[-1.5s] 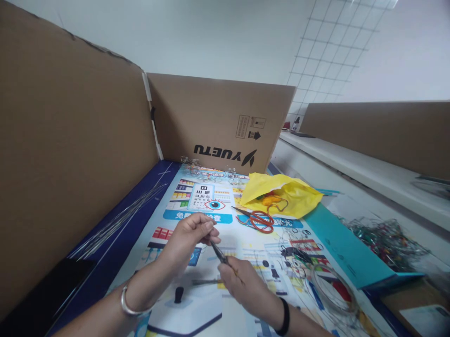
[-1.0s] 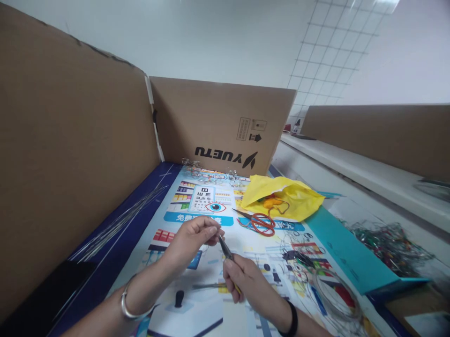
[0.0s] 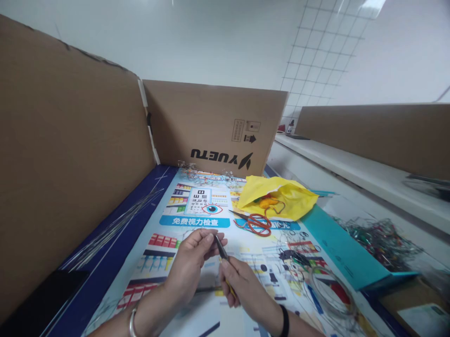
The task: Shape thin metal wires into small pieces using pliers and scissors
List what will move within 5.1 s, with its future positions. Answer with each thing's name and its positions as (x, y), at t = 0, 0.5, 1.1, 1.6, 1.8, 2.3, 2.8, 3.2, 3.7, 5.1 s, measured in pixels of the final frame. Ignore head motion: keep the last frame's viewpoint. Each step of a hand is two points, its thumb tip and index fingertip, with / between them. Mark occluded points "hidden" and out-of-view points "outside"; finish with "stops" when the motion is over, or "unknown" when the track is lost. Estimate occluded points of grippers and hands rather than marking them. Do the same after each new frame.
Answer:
yellow-handled pliers: (224, 254) (223, 254) (222, 258) (240, 245) (249, 237) (253, 249) (252, 244) (258, 245) (250, 241) (222, 258)
bent thin wire frame: (214, 233) (214, 235) (211, 240) (214, 234) (226, 256) (233, 262) (233, 260) (235, 257) (227, 246) (214, 240)
left hand: (214, 234)/(218, 234) (215, 234)/(218, 234) (213, 233)/(213, 238) (211, 231)/(215, 232) (221, 250)/(224, 255) (231, 257)/(228, 266) (230, 259)/(229, 268) (227, 252)/(233, 266) (220, 242)/(218, 246) (211, 237)/(215, 241)
right hand: (221, 259)/(221, 280) (221, 260)/(222, 281) (218, 265)/(224, 279) (231, 250)/(232, 259) (235, 247)/(233, 245) (236, 247)/(238, 253) (235, 246)/(237, 251) (240, 244)/(240, 250) (238, 245)/(236, 244) (225, 261)/(222, 287)

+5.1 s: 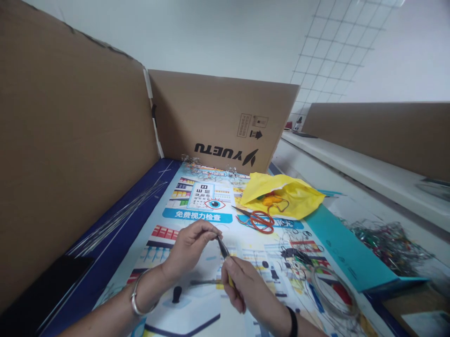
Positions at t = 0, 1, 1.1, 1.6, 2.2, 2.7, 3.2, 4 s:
yellow-handled pliers: (225, 253) (223, 262) (223, 262) (245, 244) (239, 244) (235, 248) stops
left hand: (214, 231)/(219, 235) (217, 233)/(215, 238) (218, 232)/(215, 238) (216, 229)/(212, 231) (222, 237)/(220, 240) (222, 238)/(218, 242) (222, 236)/(220, 241) (208, 219)/(208, 225)
right hand: (227, 256)/(224, 280) (221, 270)/(224, 287) (222, 270)/(225, 287) (238, 247)/(242, 251) (236, 247)/(240, 251) (232, 251)/(236, 257) (229, 250)/(232, 261) (230, 251)/(234, 262)

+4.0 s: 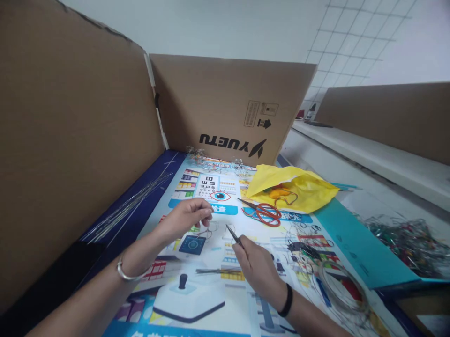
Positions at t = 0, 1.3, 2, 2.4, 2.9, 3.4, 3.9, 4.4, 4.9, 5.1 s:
bent thin wire frame: (214, 223) (206, 231) (212, 243) (221, 249) (220, 250) (218, 254) (217, 263) (218, 268) stops
small looped wire piece: (203, 231) (197, 223) (211, 220) (223, 233) (223, 233) (222, 234) (223, 236) stops
left hand: (213, 211)/(212, 217) (201, 216)/(198, 219) (217, 227)/(216, 220) (223, 238)/(220, 237) (222, 237)/(219, 235) (222, 238)/(217, 238) (225, 250)/(220, 241) (220, 251)/(221, 242) stops
right hand: (235, 243)/(239, 254) (235, 246)/(239, 252) (239, 245)/(242, 251) (241, 241)/(244, 246) (239, 244)/(243, 246) (236, 247)/(243, 248) (236, 249)/(244, 246) (237, 249)/(246, 244) stops

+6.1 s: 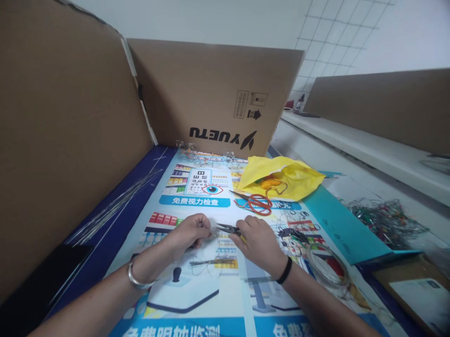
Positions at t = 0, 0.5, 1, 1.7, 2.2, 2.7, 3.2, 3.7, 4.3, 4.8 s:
right hand: (232, 235)/(240, 232) (231, 238)/(238, 229) (232, 236)/(235, 224) (233, 236)/(235, 223) (233, 235)/(235, 224) (232, 237)/(235, 227) (233, 241)/(237, 232) (233, 242)/(238, 236) (232, 238)/(238, 229) (231, 241)/(236, 231)

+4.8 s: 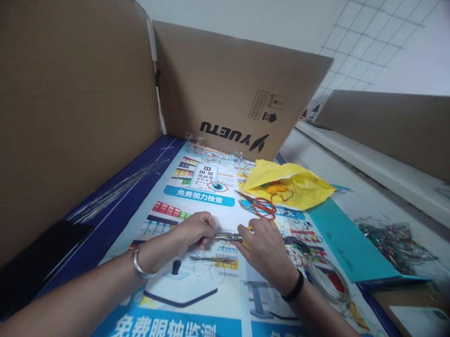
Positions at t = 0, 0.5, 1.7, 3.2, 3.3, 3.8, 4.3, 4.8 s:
bent thin wire frame: (212, 256) (212, 254) (212, 245) (211, 251) (211, 251) (212, 250) (213, 248) (214, 247)
left hand: (214, 235)/(214, 229) (214, 234)/(213, 228) (219, 229)/(214, 224) (216, 233)/(212, 225) (216, 232)/(211, 224) (217, 233)/(212, 224) (216, 230)/(212, 223) (218, 227)/(214, 221)
right hand: (235, 241)/(240, 232) (236, 241)/(242, 233) (237, 239)/(242, 241) (235, 240)/(244, 237) (235, 240)/(244, 237) (236, 241)/(243, 238) (235, 240)/(243, 239) (235, 240)/(241, 241)

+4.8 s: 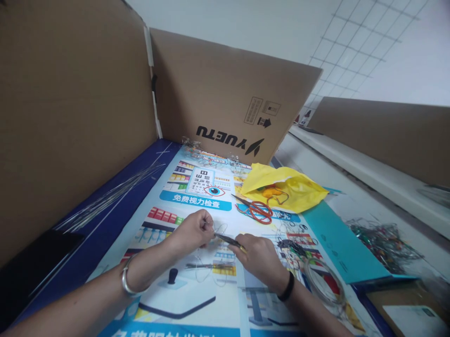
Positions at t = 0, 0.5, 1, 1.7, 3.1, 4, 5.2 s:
bent thin wire frame: (212, 254) (212, 254) (213, 252) (212, 255) (211, 256) (209, 244) (210, 243)
left hand: (215, 233)/(211, 227) (215, 233)/(211, 227) (217, 224)/(212, 228) (218, 225)/(212, 234) (217, 226)/(212, 232) (212, 221)/(208, 227) (217, 234)/(213, 231)
right hand: (232, 246)/(238, 246) (233, 245)/(239, 245) (233, 244)/(239, 244) (231, 247)/(238, 245) (233, 245)/(241, 243) (238, 238)/(245, 237) (234, 243)/(242, 241)

